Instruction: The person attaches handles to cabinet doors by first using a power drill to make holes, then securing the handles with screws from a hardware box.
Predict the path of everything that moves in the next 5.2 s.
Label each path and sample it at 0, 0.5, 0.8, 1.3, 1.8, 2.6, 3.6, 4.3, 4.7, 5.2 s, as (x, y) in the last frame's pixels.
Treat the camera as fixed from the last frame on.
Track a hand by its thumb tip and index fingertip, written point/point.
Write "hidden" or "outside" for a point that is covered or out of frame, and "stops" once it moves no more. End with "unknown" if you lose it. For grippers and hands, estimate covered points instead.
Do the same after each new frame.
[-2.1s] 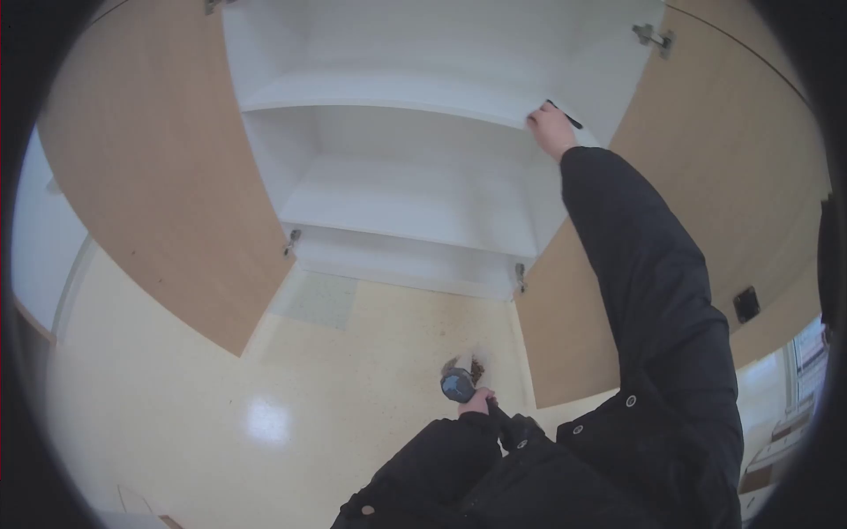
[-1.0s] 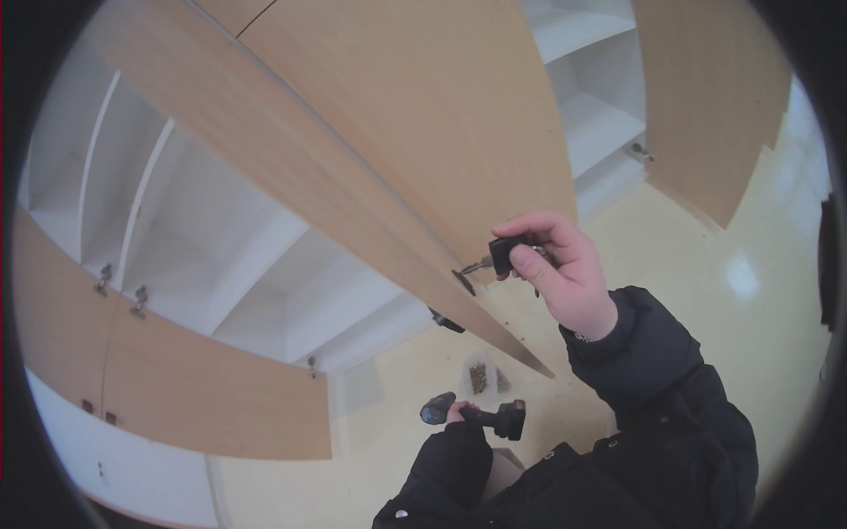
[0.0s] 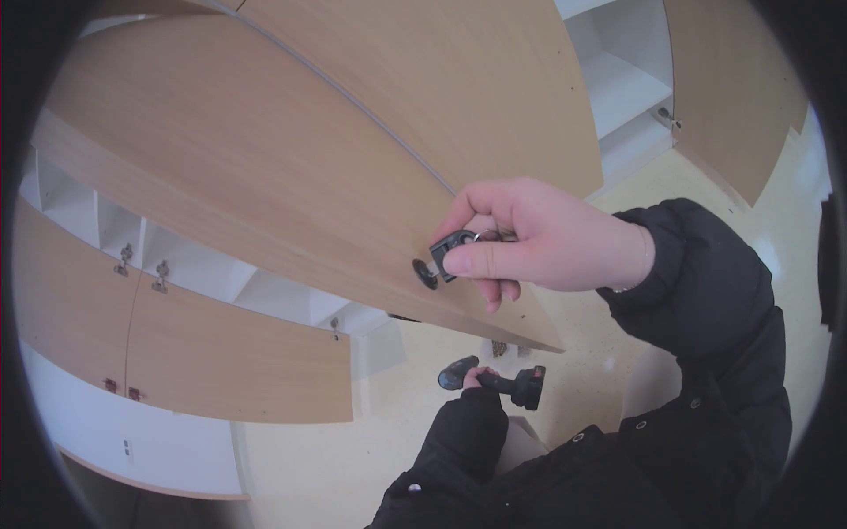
pair of black keys on a ring: (457, 251) (502, 216) (548, 166) hidden hidden hidden (563, 166) stops
black cabinet handle: (352, 125) (352, 125) (352, 125) (352, 125) (358, 189) (376, 316) (589, 200) (540, 256) (531, 255) (531, 258)
wooden cabinet door with lock: (291, 205) (397, 177) (425, 176) (421, 236) stops
left hand: (484, 370)/(486, 371) (494, 359)/(494, 362) (490, 363)/(491, 366) (493, 361)/(500, 362) (484, 372)/(483, 372) (477, 365)/(481, 369) (503, 349)/(501, 345) (498, 379)/(494, 353) (502, 377)/(497, 359) (502, 376)/(498, 351)
right hand: (452, 258)/(449, 253) (463, 206)/(504, 236) (504, 175)/(519, 212) (591, 270)/(567, 275) (329, 167)/(331, 151) (373, 314)/(375, 303) (592, 166)/(572, 196) (551, 238)/(552, 268) (547, 242)/(549, 267) (543, 247)/(544, 271)

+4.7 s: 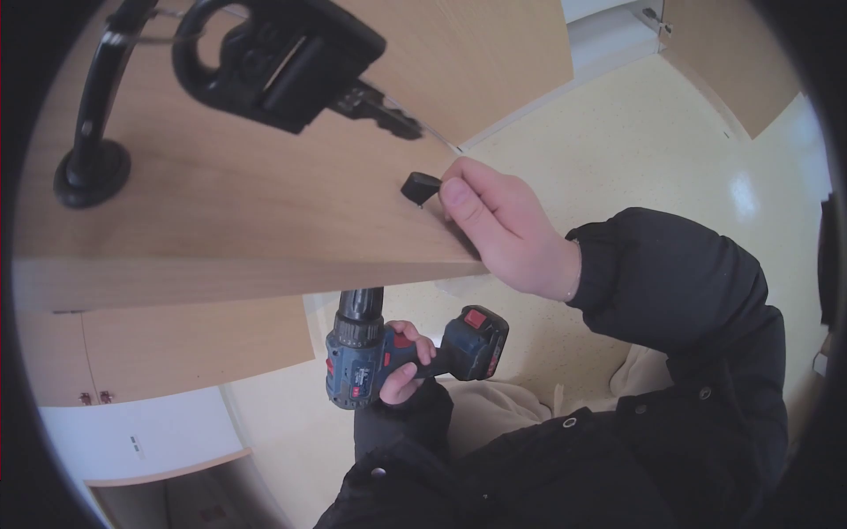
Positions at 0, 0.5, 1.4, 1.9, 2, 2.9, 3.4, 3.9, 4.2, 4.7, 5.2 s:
blue cordless drill: (371, 357) (373, 352) (364, 367) (371, 364) (371, 363) (350, 353) (346, 362) (346, 357) (343, 359) (345, 356) (349, 349)
black cabinet handle: (434, 194) (447, 195) hidden hidden hidden (449, 223) (456, 255) (468, 253) (462, 250) (443, 247) (453, 236)
left hand: (413, 364)/(407, 334) (413, 363)/(407, 325) (413, 392)/(414, 345) (422, 388)/(407, 317) (421, 386)/(421, 339) (397, 380)/(404, 340) (388, 383)/(399, 357) (384, 375)/(391, 350) (386, 374)/(390, 355) (389, 374)/(397, 363) (381, 373)/(377, 328)
right hand: (451, 176)/(464, 217) (448, 184)/(457, 222) (457, 194)/(470, 244) (489, 191)/(465, 207) (483, 193)/(472, 223) (462, 187)/(472, 234) (450, 229)/(476, 252) (461, 229)/(485, 249) (455, 228)/(463, 253) (447, 255)/(467, 253) (461, 247)/(477, 237)

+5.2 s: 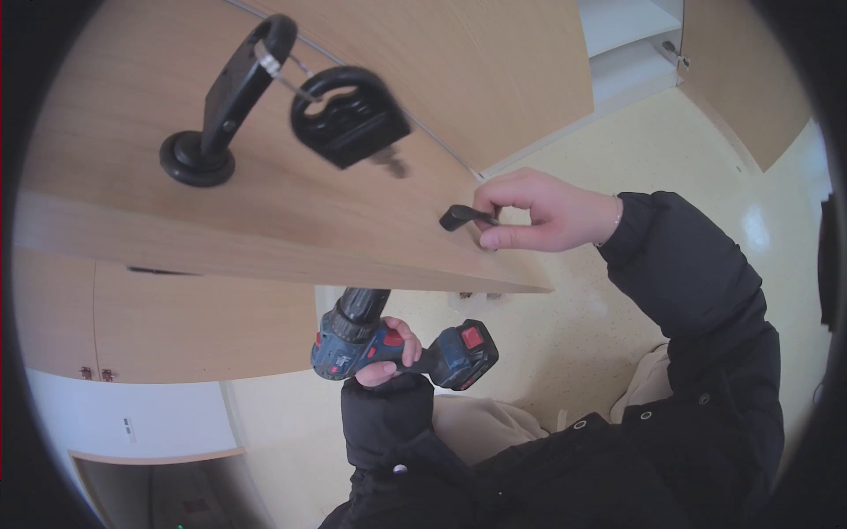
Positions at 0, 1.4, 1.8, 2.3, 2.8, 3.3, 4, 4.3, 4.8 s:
blue cordless drill: (360, 341) (371, 323) (361, 319) (379, 317) (371, 318) (382, 322) stops
left hand: (389, 369)/(390, 323) (391, 355)/(399, 311) (377, 348)/(395, 308) (395, 355)/(408, 305) (388, 354)/(406, 312) (401, 351)/(421, 314) (394, 362)/(411, 320) (400, 351)/(420, 315) (401, 367)/(414, 324)
right hand: (480, 238)/(495, 232) (481, 288)/(479, 218) (474, 255)/(466, 233) (465, 263)/(456, 234) (462, 266)/(455, 245) (464, 273)/(460, 257) (470, 273)/(467, 260) stops

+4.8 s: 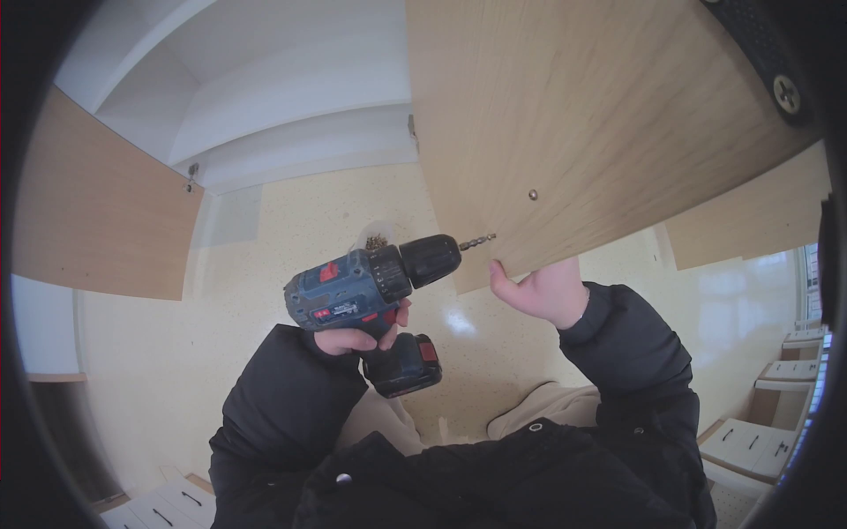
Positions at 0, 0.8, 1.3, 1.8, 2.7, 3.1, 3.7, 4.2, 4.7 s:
blue cordless drill: (356, 288) (363, 299) (384, 306) (363, 301) (376, 299) (357, 297) (364, 300) (376, 284) (366, 294)
black cabinet handle: hidden (514, 189) (503, 190) (494, 188) (493, 188) (490, 197) (489, 200) (504, 199) hidden
left hand: (376, 350)/(404, 299) (389, 345)/(409, 315) (415, 352)/(413, 326) (394, 344)/(402, 323) (402, 347)/(415, 319) (385, 338)/(399, 321) (394, 332)/(402, 321) (366, 331)/(401, 310) (395, 344)/(418, 314)
right hand: (497, 264)/(498, 249) (499, 275)/(520, 210) (543, 249)/(514, 207) (533, 234)/(516, 211) (495, 276)/(520, 207) (495, 285)/(521, 225) (498, 288)/(521, 231) (497, 285)/(518, 229) (499, 258)/(517, 249)

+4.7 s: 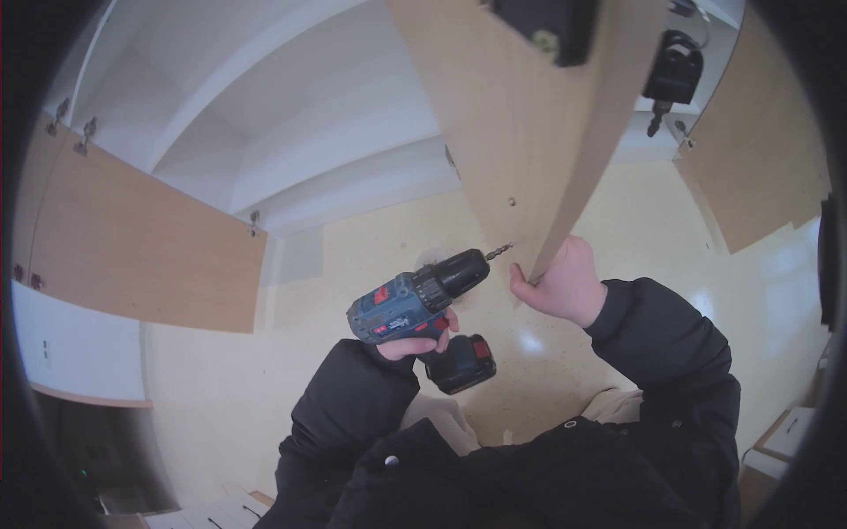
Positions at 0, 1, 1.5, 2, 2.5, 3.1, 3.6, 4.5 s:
blue cordless drill: (406, 307) (416, 307) (414, 309) (379, 314) (386, 308) (381, 281) (381, 297) (383, 298)
left hand: (432, 347)/(452, 321) (445, 349)/(459, 326) (449, 356)/(461, 327) (414, 363)/(438, 323) (427, 359)/(452, 327) (412, 351)/(441, 316) (421, 357)/(441, 323) (423, 359)/(438, 328)
right hand: (517, 265)/(531, 254) (528, 259)/(532, 242) (530, 258)/(534, 244) (521, 262)/(529, 222) (513, 264)/(524, 218) (527, 261)/(537, 220) (536, 259)/(545, 225) (531, 260)/(545, 224)

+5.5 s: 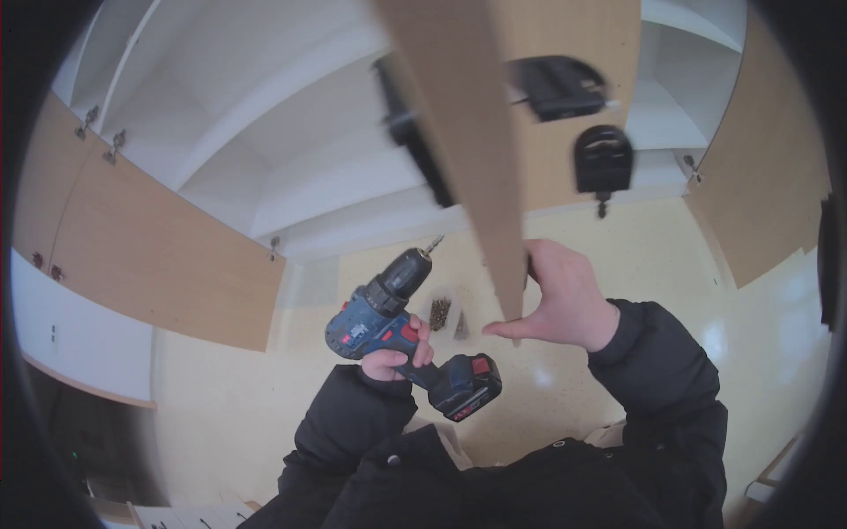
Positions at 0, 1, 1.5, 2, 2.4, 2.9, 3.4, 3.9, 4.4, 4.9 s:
blue cordless drill: (379, 321) (313, 329) (293, 348) (268, 348) (70, 355) hidden hidden hidden hidden hidden
wooden cabinet door with lock: (470, 145) (536, 138) (471, 7) (471, 7) (471, 7) (429, 14) (258, 15) (223, 9) stops
clear plastic bag of screws: (446, 315) (446, 315) (446, 315) (469, 352) (626, 303) hidden hidden hidden hidden hidden
left hand: (399, 359)/(412, 325) (343, 353)/(346, 322) (321, 352)/(313, 332) (297, 336)/(293, 328) (81, 352)/(80, 323) unknown
right hand: (492, 315)/(520, 258) (565, 281)/(545, 250) (434, 338)/(439, 317) (486, 346)/(488, 350) (663, 320)/(687, 301) unknown

